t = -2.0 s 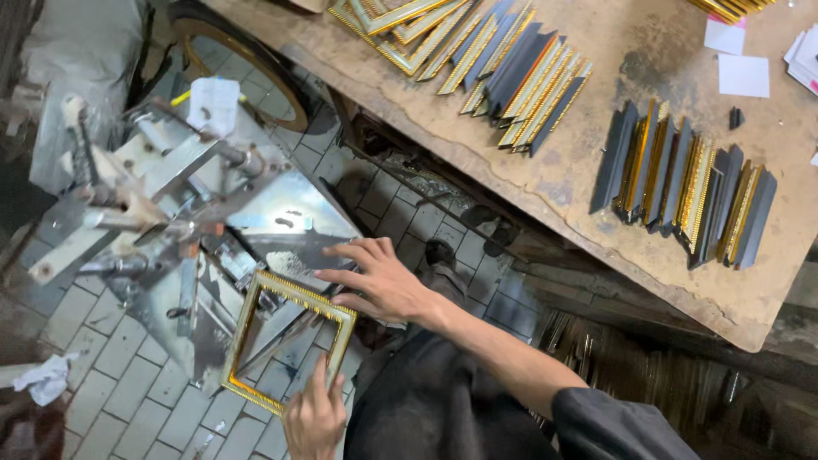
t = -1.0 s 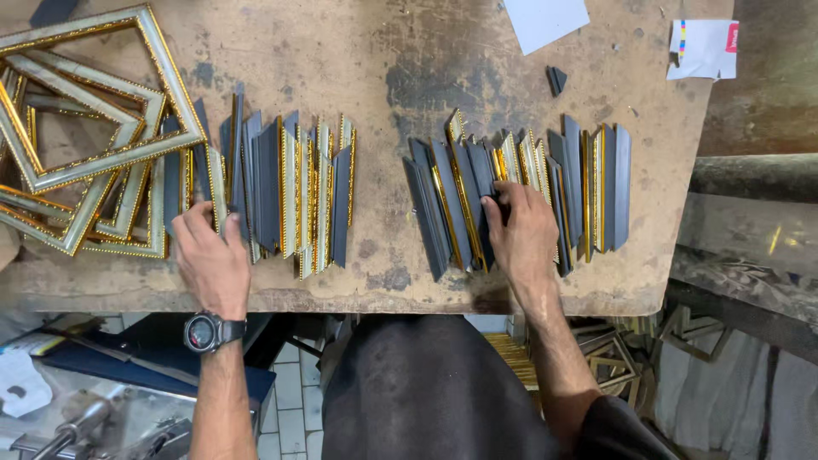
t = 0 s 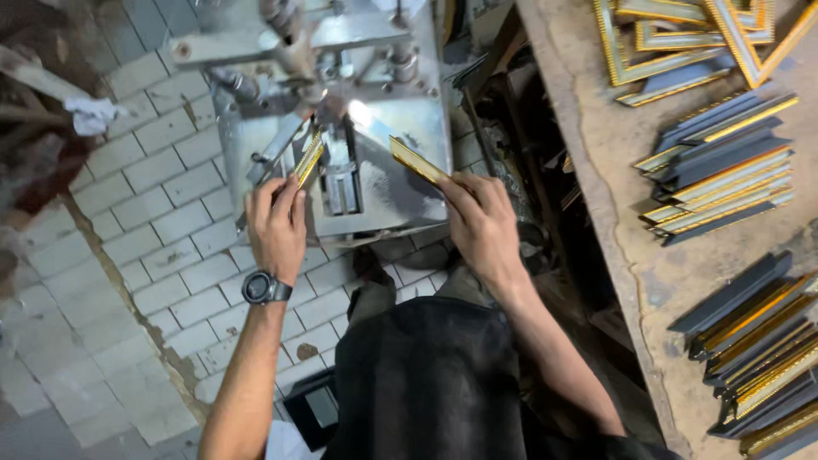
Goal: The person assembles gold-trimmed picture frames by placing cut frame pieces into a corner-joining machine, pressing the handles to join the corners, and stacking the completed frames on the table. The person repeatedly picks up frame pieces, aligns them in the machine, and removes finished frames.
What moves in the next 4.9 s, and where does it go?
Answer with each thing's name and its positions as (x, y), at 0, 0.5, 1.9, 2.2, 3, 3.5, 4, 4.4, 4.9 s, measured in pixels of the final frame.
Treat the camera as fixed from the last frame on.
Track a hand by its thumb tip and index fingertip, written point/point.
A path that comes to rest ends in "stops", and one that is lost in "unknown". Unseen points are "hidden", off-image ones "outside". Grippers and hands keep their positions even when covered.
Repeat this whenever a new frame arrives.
short gold moulding strip: (305, 164) (322, 126) (330, 139) (318, 127) hidden hidden hidden hidden hidden
long gold moulding strip: (428, 170) (369, 119) (375, 131) (365, 120) (395, 190) stops
bunch of long gold and black strips: (760, 364) (760, 364) (760, 364) (760, 364) (760, 364) (727, 342) (710, 350) (755, 345) (751, 347)
bunch of short gold and black strips: (718, 166) (718, 166) (718, 166) (718, 166) (686, 192) (721, 211) (686, 206) (675, 200) (675, 200)
left hand: (309, 196)/(303, 176) (310, 144)/(303, 124) (319, 131)/(313, 123) (306, 147)/(294, 132) (713, 174)/(724, 138) (726, 273)/(741, 260) (675, 268)/(699, 262) (702, 291)/(694, 250) (745, 374)/(717, 316)
right hand: (450, 199)/(448, 177) (379, 143)/(373, 122) (377, 130)/(380, 115) (379, 144)/(386, 132) (736, 349)/(753, 354) outside (793, 420)/(811, 435) (790, 412)/outside (763, 363)/(786, 370)

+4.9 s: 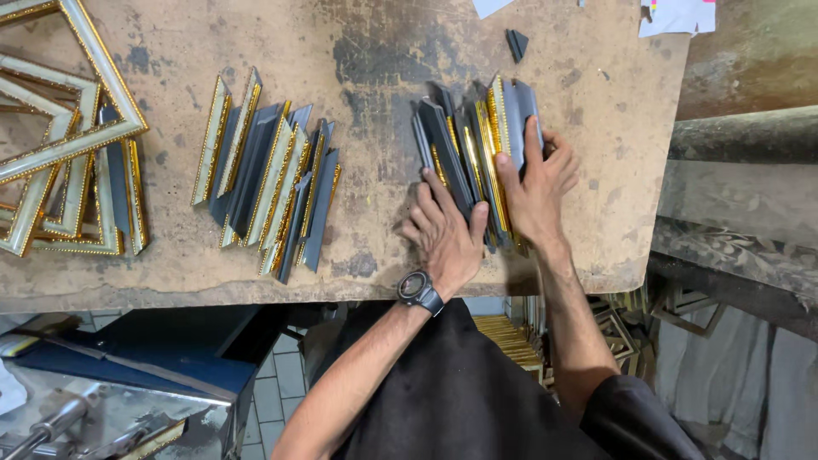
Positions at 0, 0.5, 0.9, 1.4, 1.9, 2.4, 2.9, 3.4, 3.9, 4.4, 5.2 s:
long gold moulding strip: (153, 442) (153, 442) (153, 442) (153, 442) (153, 442) outside outside outside outside outside hidden
short gold moulding strip: hidden hidden (340, 117) (230, 359) outside outside outside outside outside outside hidden
long gold moulding strip: hidden hidden (591, 141) (562, 145) (156, 417) outside (53, 457) (52, 443) outside (71, 455) hidden
bunch of long gold and black strips: (478, 164) (545, 173) stops
bunch of short gold and black strips: (268, 176) (318, 146) (183, 288) stops
left hand: (485, 208)/(428, 176) (409, 190)/(388, 160) (326, 150)/(309, 129) (239, 364)/(212, 351) outside outside outside outside outside outside outside
right hand: (502, 160)/(536, 124) (596, 143)/(606, 142) (588, 136)/(598, 140) (562, 168)/(577, 152) (209, 418)/(179, 413) outside (95, 451)/(72, 450) (83, 439)/(62, 441) outside (94, 453)/(81, 451) outside

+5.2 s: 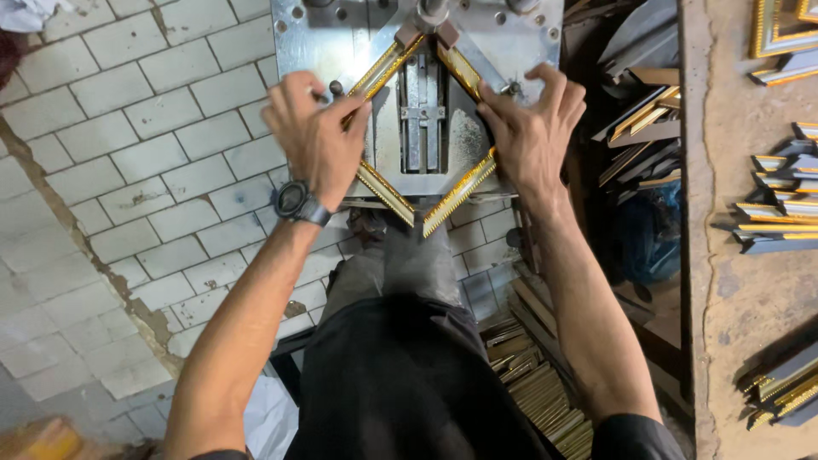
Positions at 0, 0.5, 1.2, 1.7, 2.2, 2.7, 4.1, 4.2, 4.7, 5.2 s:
gold-trimmed picture frame: (422, 134) (419, 137) (423, 126) (422, 144) (443, 172) (428, 113) (369, 177) (345, 215) outside outside
left hand: (370, 117)/(358, 105) (392, 85)/(386, 66) (391, 89)/(382, 79) (401, 63)/(388, 56) (376, 76)/(353, 42) (386, 102)/(383, 87) (397, 245)/(398, 213) (394, 266)/(392, 237) outside (751, 117)/(779, 73)
right hand: (477, 113)/(483, 91) (462, 79)/(469, 62) (461, 86)/(474, 74) (466, 70)/(479, 53) (411, 137)/(407, 117) (474, 102)/(493, 92) (457, 196)/(481, 170) (523, 246)/(539, 236) (701, 339)/(717, 336) (771, 364)/(780, 358)

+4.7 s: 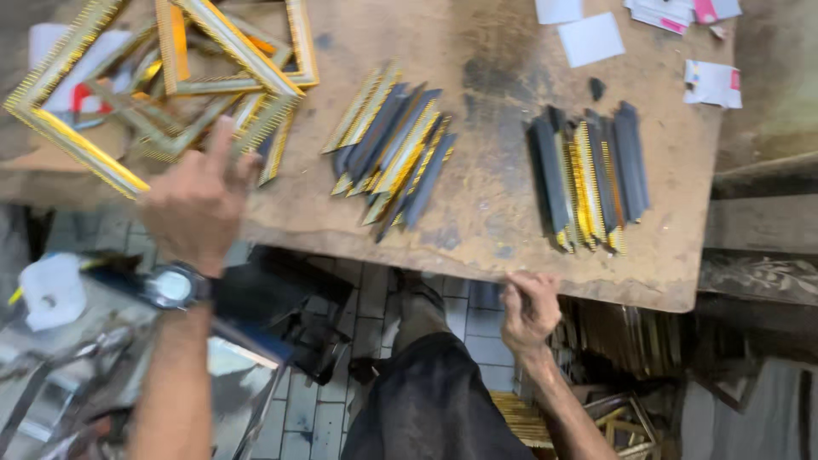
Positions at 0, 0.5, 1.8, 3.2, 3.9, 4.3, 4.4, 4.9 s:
gold-trimmed picture frame: (153, 83) (238, 45) stops
short gold moulding strip: hidden (331, 113) (283, 291) (144, 431) (128, 422) (136, 417) (134, 424) outside
long gold moulding strip: hidden hidden (611, 158) (165, 389) (144, 387) (146, 391) (139, 400) (203, 365)
left hand: (256, 165)/(230, 132) (344, 146)/(311, 124) (310, 315)/(305, 304) (180, 423)/(158, 422) (173, 418)/(156, 418) (174, 416)/(161, 416) (172, 424)/(161, 427) (211, 384)/(208, 370)
right hand: (515, 280)/(514, 272) (605, 206)/(602, 196) (607, 178)/(612, 177) (219, 361)/(199, 360) (201, 367)/(203, 364) (200, 368)/(199, 363) (195, 376)/(195, 370) (403, 257)/(407, 243)

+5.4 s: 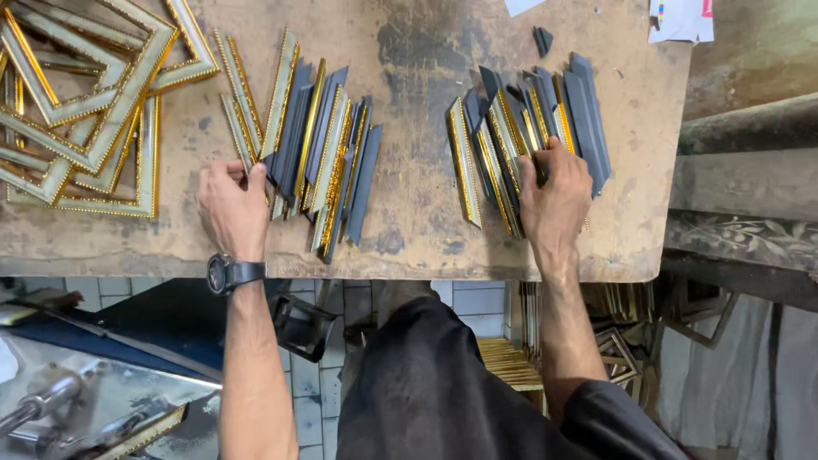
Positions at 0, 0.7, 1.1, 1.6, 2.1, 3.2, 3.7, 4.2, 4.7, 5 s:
gold-trimmed picture frame: hidden hidden hidden hidden hidden hidden outside (166, 448) (148, 451) (154, 449)
long gold moulding strip: (143, 434) (143, 434) outside (178, 449) (178, 449) (97, 452) hidden hidden hidden hidden
short gold moulding strip: (239, 134) outside outside outside outside hidden hidden hidden hidden hidden
long gold moulding strip: (543, 141) outside outside (103, 437) (112, 425) hidden hidden hidden hidden hidden
left hand: (256, 160)/(238, 162) outside outside outside outside (145, 455)/(118, 451) outside (125, 459)/outside outside outside
right hand: (526, 152)/(539, 152) (196, 448)/outside (189, 449)/(152, 459) (130, 430)/(103, 433) (136, 418)/(109, 423) (112, 439)/(101, 436) (154, 419)/(134, 424) (154, 403)/(145, 406) (151, 407)/(123, 411) (148, 404)/(125, 403)

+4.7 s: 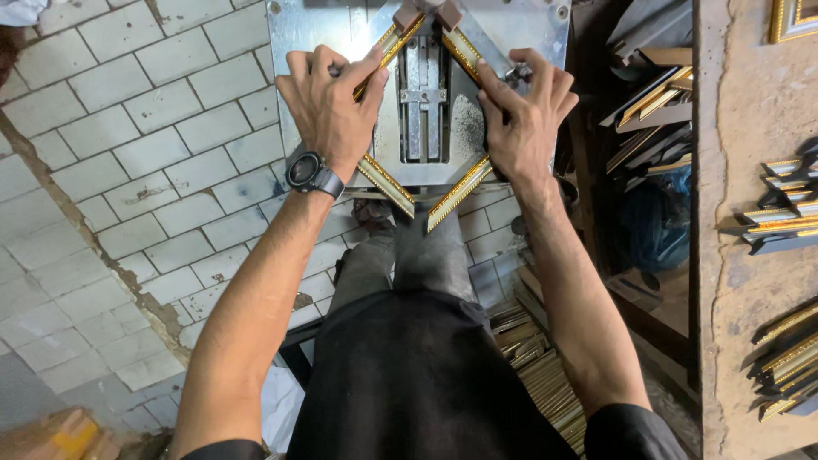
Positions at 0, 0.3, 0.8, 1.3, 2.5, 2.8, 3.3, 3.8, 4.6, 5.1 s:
gold-trimmed picture frame: (423, 118) (427, 125) (436, 108) (434, 112) (425, 102) (422, 110) (416, 152) (427, 142) (419, 101) (421, 106)
left hand: (383, 70)/(379, 52) (386, 74)/(381, 52) (379, 80)/(378, 56) (384, 75)/(378, 55) (393, 72)/(388, 52) (389, 77)/(359, 20) (381, 124)/(352, 81) (394, 47)/(358, 2) (392, 70)/(387, 45) (389, 71)/(370, 31)
right hand: (480, 102)/(481, 75) (480, 97)/(489, 73) (488, 93)/(496, 66) (494, 92)/(498, 74) (468, 70)/(476, 55) (458, 71)/(501, 35) (453, 115)/(481, 102) (425, 105)/(413, 63) (483, 93)/(497, 79) (473, 86)/(473, 60)

